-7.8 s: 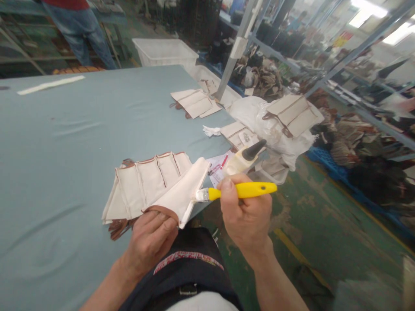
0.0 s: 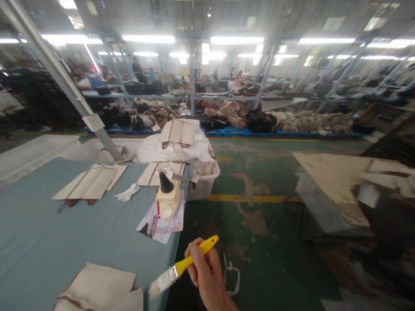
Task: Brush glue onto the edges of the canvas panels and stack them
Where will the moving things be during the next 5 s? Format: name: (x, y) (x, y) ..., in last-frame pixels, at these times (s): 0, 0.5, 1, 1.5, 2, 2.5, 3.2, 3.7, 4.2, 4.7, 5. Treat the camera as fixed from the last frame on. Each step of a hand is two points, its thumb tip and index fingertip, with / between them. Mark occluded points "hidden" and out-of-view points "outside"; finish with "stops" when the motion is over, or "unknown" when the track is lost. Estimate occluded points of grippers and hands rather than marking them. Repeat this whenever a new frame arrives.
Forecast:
yellow-handled glue brush: (184, 263) (205, 255) outside outside outside outside outside outside outside outside outside
right hand: (195, 242)/(187, 256) (218, 233)/(208, 247) (160, 284)/(166, 293) outside (89, 309)/outside (92, 305)/outside outside outside unknown

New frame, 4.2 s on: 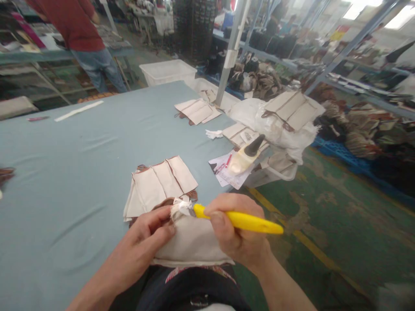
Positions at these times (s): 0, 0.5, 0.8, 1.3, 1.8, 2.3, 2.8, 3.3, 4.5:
yellow-handled glue brush: (228, 219) (239, 218) (222, 219) (232, 216) (243, 208) (237, 217) (224, 215) (297, 193) (270, 233)
cream canvas panel with brown lining: (191, 238) (190, 234) (183, 233) (190, 231) (195, 212) (190, 220) (216, 231) (235, 221) (206, 243)
left hand: (183, 227)/(187, 223) (181, 227)/(187, 228) (178, 224)/(184, 223) (179, 217)/(188, 212) (181, 225)/(196, 230) (177, 233)/(198, 234) unknown
right hand: (212, 214)/(204, 228) (224, 211)/(213, 214) (209, 212)/(203, 224) (219, 211)/(211, 220) (234, 201)/(226, 209) (233, 212)/(224, 222) (226, 215)/(214, 204) (299, 190)/(272, 184) (255, 222)/(243, 228)

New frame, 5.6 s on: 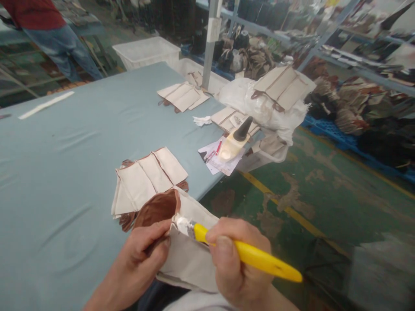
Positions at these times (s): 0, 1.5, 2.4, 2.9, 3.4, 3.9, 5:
yellow-handled glue brush: (232, 248) (291, 234) (237, 208) (235, 198) (275, 187) (318, 177) hidden
cream canvas panel with brown lining: (185, 246) (218, 242) (217, 243) (223, 203) (236, 206) (244, 189) hidden
left hand: (172, 237)/(188, 233) (204, 231)/(203, 216) (196, 255)/(194, 215) unknown
right hand: (218, 233)/(207, 240) (298, 231)/(271, 239) (238, 211)/(229, 206) (240, 204)/(227, 196) (284, 187)/(262, 190) (330, 166)/(300, 185) unknown

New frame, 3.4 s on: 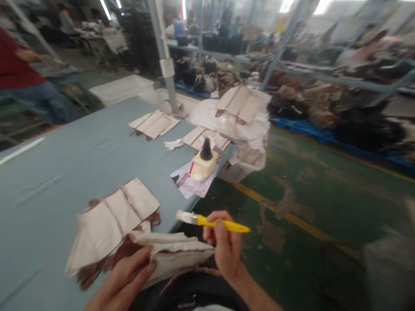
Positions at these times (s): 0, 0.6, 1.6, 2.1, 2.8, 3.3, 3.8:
yellow-handled glue brush: (213, 223) (198, 231) hidden (220, 216) (204, 250) (210, 265) (225, 258)
cream canvas panel with brown lining: (172, 255) (163, 241) hidden (168, 224) (165, 231) (168, 238) (167, 239)
left hand: (157, 258)/(158, 251) (139, 248)/(155, 260) unknown
right hand: (216, 223)/(203, 227) (203, 218)/(187, 240) unknown

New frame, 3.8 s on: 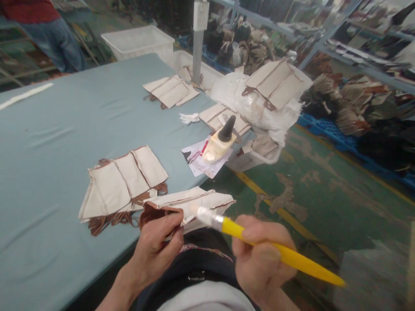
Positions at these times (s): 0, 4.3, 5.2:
yellow-handled glue brush: (263, 244) (217, 161) (32, 203)
cream canvas panel with brown lining: (185, 208) (117, 198) (47, 214)
left hand: (178, 225)/(188, 230) (105, 195)/(118, 197) (5, 213)/(65, 199)
right hand: (244, 243)/(229, 240) (214, 159)/(212, 160) (21, 214)/(22, 210)

